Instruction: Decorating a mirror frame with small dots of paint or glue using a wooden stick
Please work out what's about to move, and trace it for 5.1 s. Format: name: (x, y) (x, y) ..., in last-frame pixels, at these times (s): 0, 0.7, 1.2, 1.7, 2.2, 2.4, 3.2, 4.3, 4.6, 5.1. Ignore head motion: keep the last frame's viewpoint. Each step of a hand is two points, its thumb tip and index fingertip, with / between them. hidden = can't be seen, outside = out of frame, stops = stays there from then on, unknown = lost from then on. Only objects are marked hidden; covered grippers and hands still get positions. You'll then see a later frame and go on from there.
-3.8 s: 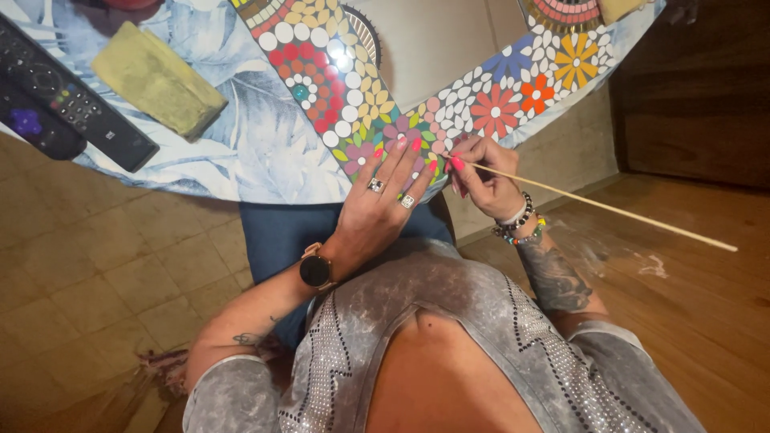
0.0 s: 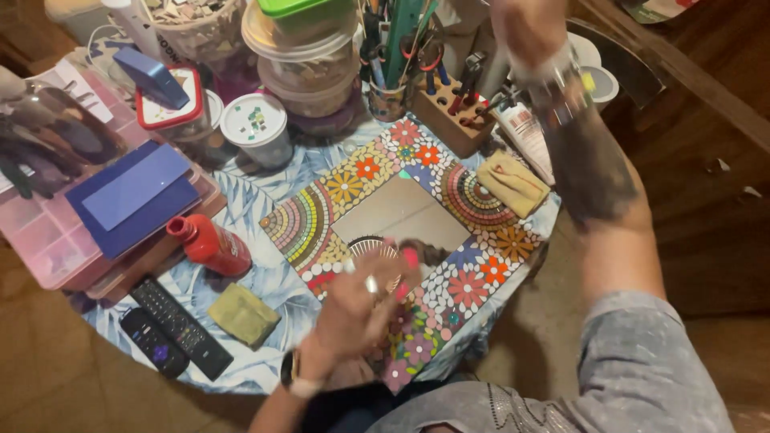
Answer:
long thin wooden stick: hidden hidden (551, 246) (550, 273) (549, 267) (567, 271) (550, 293) hidden hidden hidden
left hand: (397, 289)/(418, 271) (385, 223)/(386, 222) (411, 288)/(406, 286) (438, 365)/(434, 331) (437, 375)/(429, 332) (447, 386)/(434, 323) (435, 383)/(434, 341) (432, 355)/(426, 310) (396, 332)/(399, 303) (386, 307)/(403, 294)
right hand: (454, 35)/(449, 20) (428, 235)/(420, 235) (424, 277)/(418, 280) (454, 316)/(454, 316) (461, 309)/(462, 311) (491, 294)/(491, 294) (447, 335)/(454, 335) (434, 341)/(438, 341) (439, 318)/(444, 321) unknown

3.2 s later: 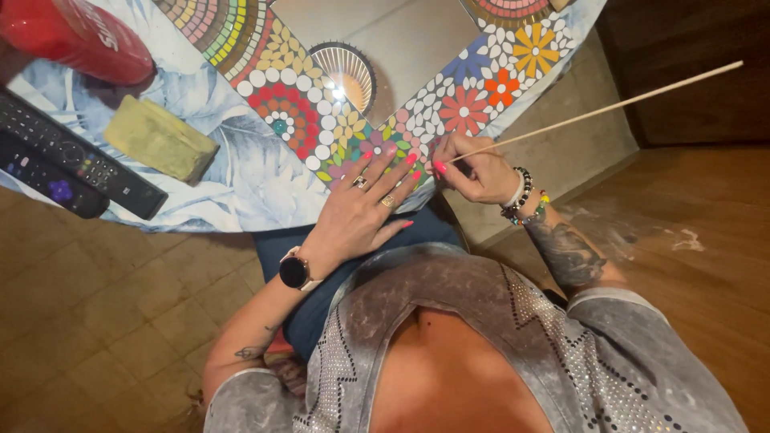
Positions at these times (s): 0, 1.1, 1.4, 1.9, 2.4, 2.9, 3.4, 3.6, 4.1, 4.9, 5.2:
long thin wooden stick: (592, 113) hidden hidden hidden hidden hidden hidden hidden hidden outside (581, 109)
left hand: (413, 220)/(417, 173) (415, 193)/(411, 133) (367, 162)/(372, 121) (349, 127)/(378, 107) (337, 134)/(351, 103) (346, 123)/(359, 91) (329, 110)/(340, 49) (334, 109)/(350, 61) (298, 7)/outside (370, 60)/(380, 52) (381, 145)/(391, 132)
right hand: (435, 165)/(444, 165) (418, 175)/(424, 174) (430, 145)/(436, 148) unknown

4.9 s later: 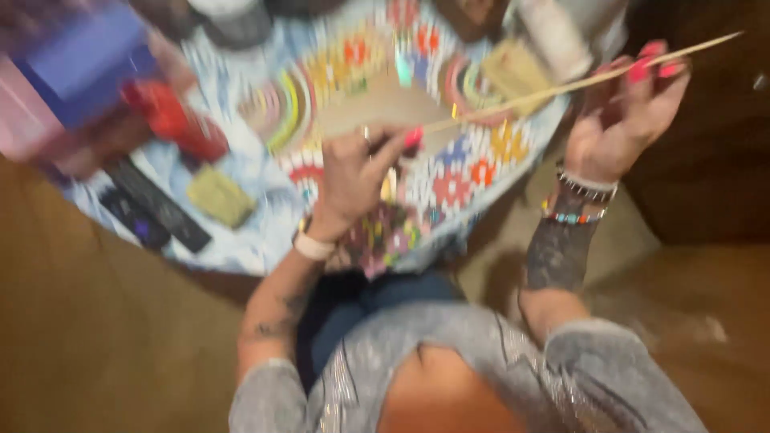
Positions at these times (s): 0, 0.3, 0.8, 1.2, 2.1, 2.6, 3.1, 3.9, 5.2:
long thin wooden stick: (575, 85) (575, 171) (554, 199) (551, 188) (550, 197) (551, 204) (554, 172) (570, 184) (549, 152)
left hand: (413, 137)/(420, 132) (416, 199)/(423, 189) (408, 244)/(414, 214) (407, 239)/(414, 211) (407, 233)/(414, 208) (407, 233)/(415, 208) (428, 255)/(428, 208) (415, 253)/(415, 213) (414, 246)/(394, 189)
right hand: (633, 75)/(656, 58) (494, 153)/(443, 177) (435, 213)/(434, 209) (438, 211)/(448, 211) (434, 207)/(447, 208) (437, 208)/(448, 209) (450, 193)/(452, 191) (443, 203)/(457, 203) (422, 181)/(439, 178)

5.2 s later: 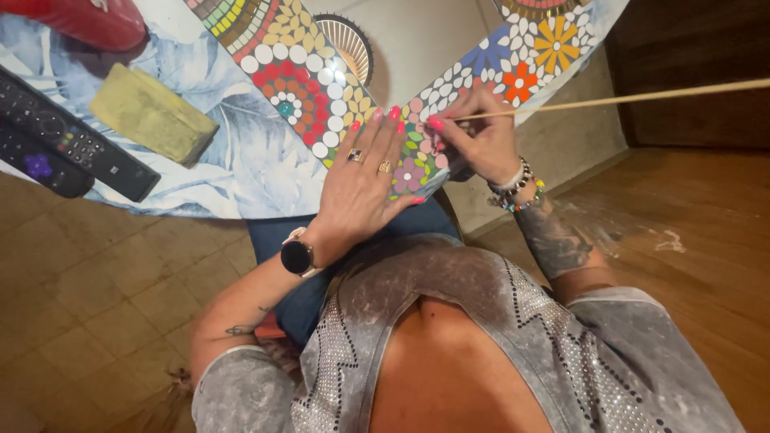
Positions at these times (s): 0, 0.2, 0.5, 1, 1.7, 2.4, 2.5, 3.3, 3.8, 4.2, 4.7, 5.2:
long thin wooden stick: (602, 102) (593, 108) (588, 119) (582, 134) (576, 139) (579, 123) (578, 125) (580, 126) (573, 143) (568, 154) (573, 138) (576, 101)
left hand: (420, 199)/(403, 130) (419, 199)/(403, 132) (418, 197)/(403, 134) (416, 195)/(402, 133) (428, 182)/(404, 111) (395, 210)/(407, 169) (395, 210)/(407, 169) (393, 209)/(407, 170) (394, 211)/(408, 171) (393, 211)/(407, 172) (414, 192)/(401, 124) (420, 205)/(412, 154)
right hand: (437, 121)/(458, 120) (427, 126)/(450, 124) (426, 130)/(446, 130) (427, 127)/(445, 131) (439, 109)/(463, 117) (428, 126)/(445, 127) (429, 127)/(445, 128) (430, 128)/(446, 130) (423, 129)/(441, 133) (422, 131)/(439, 134) (438, 115)/(459, 119) (445, 107)/(468, 109)

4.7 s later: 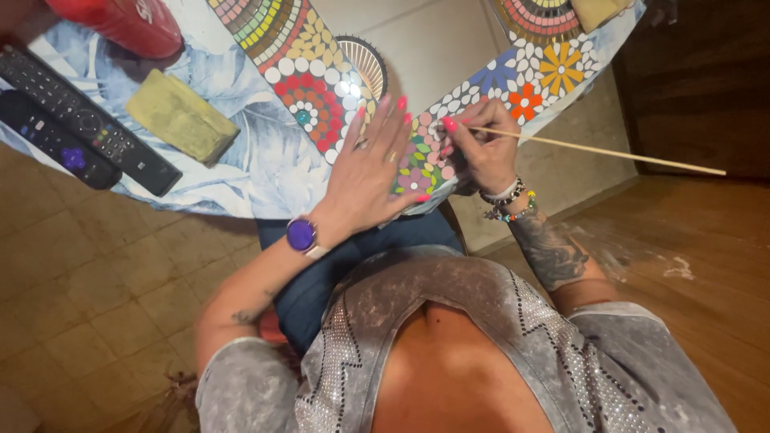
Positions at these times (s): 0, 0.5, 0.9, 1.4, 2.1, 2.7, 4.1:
long thin wooden stick: (582, 148) (586, 113) (587, 128) (588, 137) (581, 130) (571, 159) (622, 58)
left hand: (426, 194)/(417, 127) (433, 206)/(426, 157) (416, 188)/(410, 144) (412, 183)/(406, 145) (410, 180)/(404, 145) (411, 180)/(406, 144) (419, 195)/(416, 146)
right hand: (452, 121)/(473, 126) (459, 113)/(480, 117) (435, 135)/(452, 136) (432, 135)/(448, 136) (433, 132)/(449, 136) (431, 129)/(447, 136) (515, 69)/(474, 62)

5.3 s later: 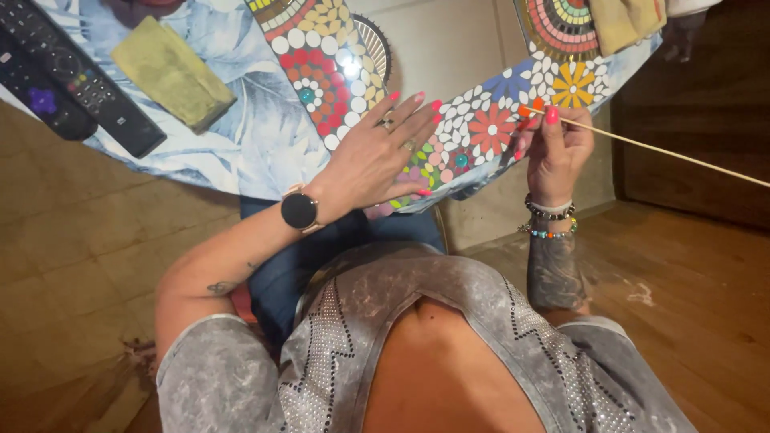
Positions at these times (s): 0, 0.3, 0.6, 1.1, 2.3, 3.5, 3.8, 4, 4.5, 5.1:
long thin wooden stick: (650, 148) (652, 142) (657, 131) (664, 138) (555, 187) (644, 156) (650, 153) stops
mirror with floral mosaic frame: (431, 63) (431, 63) (431, 63) (431, 63) (403, 56) (369, 79) (365, 75) (369, 71) (367, 68) (364, 58)
left hand: (426, 190)/(435, 117) (432, 183)/(442, 113) (410, 202)/(424, 132) (432, 206)/(457, 137) (340, 195)/(375, 165) (420, 190)/(430, 143) (428, 178)/(443, 147) (428, 173)/(454, 150) (414, 187)/(448, 148) (443, 198)/(482, 145)
right hand: (557, 112)/(556, 112) (560, 109)/(556, 112) (569, 107)/(565, 114) (563, 115)/(564, 120) (579, 129)/(568, 117) (588, 138)/(574, 136) (601, 137)/(586, 136) (599, 137)/(584, 139) (605, 142)/(588, 144) (616, 144)/(585, 142)

